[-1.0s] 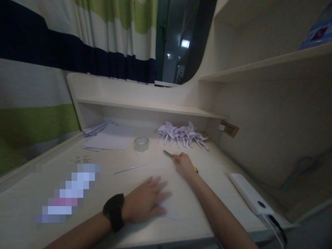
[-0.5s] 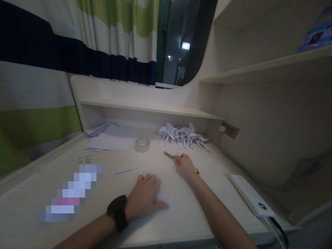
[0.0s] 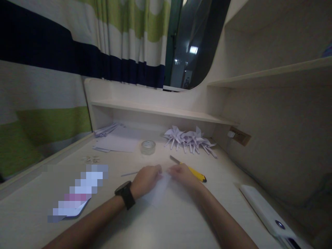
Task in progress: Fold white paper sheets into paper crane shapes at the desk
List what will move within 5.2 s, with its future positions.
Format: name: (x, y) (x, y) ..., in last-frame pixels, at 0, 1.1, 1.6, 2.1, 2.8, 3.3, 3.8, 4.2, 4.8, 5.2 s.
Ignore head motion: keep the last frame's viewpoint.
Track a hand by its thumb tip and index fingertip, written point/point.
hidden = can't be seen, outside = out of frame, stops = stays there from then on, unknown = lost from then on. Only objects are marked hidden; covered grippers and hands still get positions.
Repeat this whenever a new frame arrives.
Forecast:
white square paper sheet: (159, 188) (164, 186) (165, 180) (167, 173) (165, 167) (162, 168) (161, 165) (165, 165) (166, 171) (163, 161)
thin white paper strip: (131, 174) (158, 158) (150, 160) stops
left hand: (161, 177)/(160, 176) (158, 160)/(158, 160) (161, 188)/(166, 170) (164, 187)/(168, 167) (163, 178)/(165, 164) (156, 160)/(158, 163) (152, 156)/(151, 155) (152, 161)/(153, 162) (151, 164)/(154, 161) (154, 161)/(159, 162)
right hand: (167, 171)/(168, 177) (175, 174)/(176, 176) (173, 165)/(172, 163) (178, 158)/(176, 159) (170, 167)/(167, 164) (168, 173)/(166, 162) (174, 165)/(174, 164) (179, 164)/(176, 162) (179, 173)/(173, 166) (174, 165)/(171, 161)

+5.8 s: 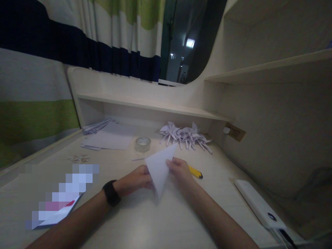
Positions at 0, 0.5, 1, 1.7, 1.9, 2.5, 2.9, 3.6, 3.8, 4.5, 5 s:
white square paper sheet: (160, 168) (154, 200) (155, 187) (149, 164) (154, 166) (161, 181) (174, 166) (159, 164) (161, 163) (165, 161) (161, 157)
left hand: (159, 179)/(165, 176) (156, 165)/(156, 169) (155, 165)/(153, 170) (142, 150)/(141, 152) (146, 153)/(146, 154) (156, 173)/(151, 180) (154, 165)/(153, 158) (163, 176)/(159, 158) (165, 177)/(161, 157) (160, 167)/(162, 159) (159, 167)/(156, 155)
right hand: (166, 161)/(165, 165) (155, 185)/(161, 187) (158, 175)/(158, 178) (171, 162)/(169, 158) (171, 158)/(171, 160) (173, 158)/(176, 161) (185, 149)/(188, 154) (167, 159)/(164, 157) (167, 160)/(164, 161) (174, 158)/(171, 164) (171, 157)/(166, 162)

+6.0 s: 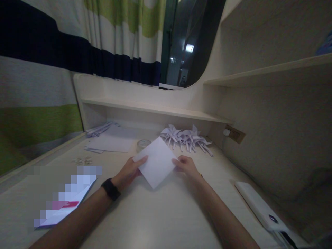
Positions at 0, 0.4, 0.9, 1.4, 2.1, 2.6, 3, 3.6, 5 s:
white square paper sheet: (157, 162) (160, 164) (166, 167) (155, 159) (159, 169) (163, 170) (162, 165) (159, 167) (166, 174)
right hand: (173, 160)/(177, 164) (175, 167)/(172, 165) (179, 171)/(172, 165) (167, 166)/(164, 158) (160, 173)/(165, 156) (161, 173)/(163, 161) (160, 175)/(158, 172) (157, 185)/(155, 173) (165, 168)/(168, 160)

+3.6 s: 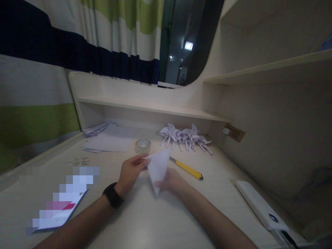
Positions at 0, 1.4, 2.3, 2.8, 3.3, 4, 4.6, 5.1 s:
white square paper sheet: (158, 167) (165, 174) (166, 172) (167, 175) stops
left hand: (151, 160)/(150, 155) (157, 166)/(159, 164) stops
right hand: (156, 186)/(154, 173) (164, 168)/(168, 160) (181, 152)/(182, 155) (184, 150)/(184, 154) (182, 151)/(183, 156) (179, 153)/(178, 157) (182, 153)/(183, 156) (177, 154)/(177, 159)

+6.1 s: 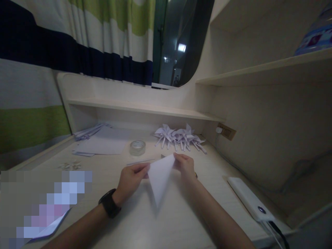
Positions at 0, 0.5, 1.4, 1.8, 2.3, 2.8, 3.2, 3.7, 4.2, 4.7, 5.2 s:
white square paper sheet: (160, 176) (158, 173) (162, 176) (161, 173) (163, 178) (163, 175) (159, 172) (158, 170) (156, 167) (156, 165) (153, 162)
left hand: (151, 166)/(152, 165) (149, 164)/(150, 163) (152, 167)/(152, 165) (150, 166)/(152, 165) (153, 168)/(154, 168) (153, 167)/(153, 166) (149, 164)/(150, 162) (148, 163)/(148, 162) (146, 161)/(146, 160) (145, 159)/(144, 158) (142, 156)/(142, 155)
right hand: (174, 153)/(173, 157) (167, 157)/(167, 163) (173, 153)/(172, 157) (178, 150)/(178, 154) (178, 152)/(178, 157) (182, 149)/(180, 152) (166, 158)/(166, 165) (164, 159)/(166, 167) (161, 163)/(163, 169) (159, 165)/(162, 172) (154, 169)/(158, 178)

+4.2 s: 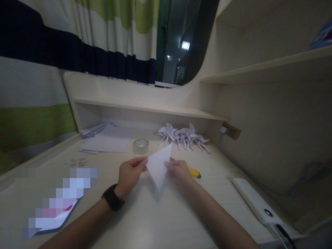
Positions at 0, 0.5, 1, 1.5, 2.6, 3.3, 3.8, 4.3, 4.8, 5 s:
white square paper sheet: (159, 166) (159, 164) (156, 161) (154, 158) (152, 157) (151, 158) (148, 154) (157, 169) (162, 158) (162, 158)
left hand: (150, 159)/(149, 159) (148, 157)/(147, 157) (146, 155)/(145, 153) (142, 153)/(142, 151) (141, 152)/(140, 151) (140, 152)/(139, 150) (136, 150)/(135, 148) (148, 158)/(147, 157) (160, 177)/(157, 185) (158, 176)/(155, 185)
right hand: (164, 161)/(166, 168) (162, 163)/(165, 170) (157, 167)/(161, 176) (153, 174)/(157, 181) (151, 180)/(157, 184) (150, 180)/(158, 186) (152, 178)/(160, 191) (160, 164)/(156, 170) unknown

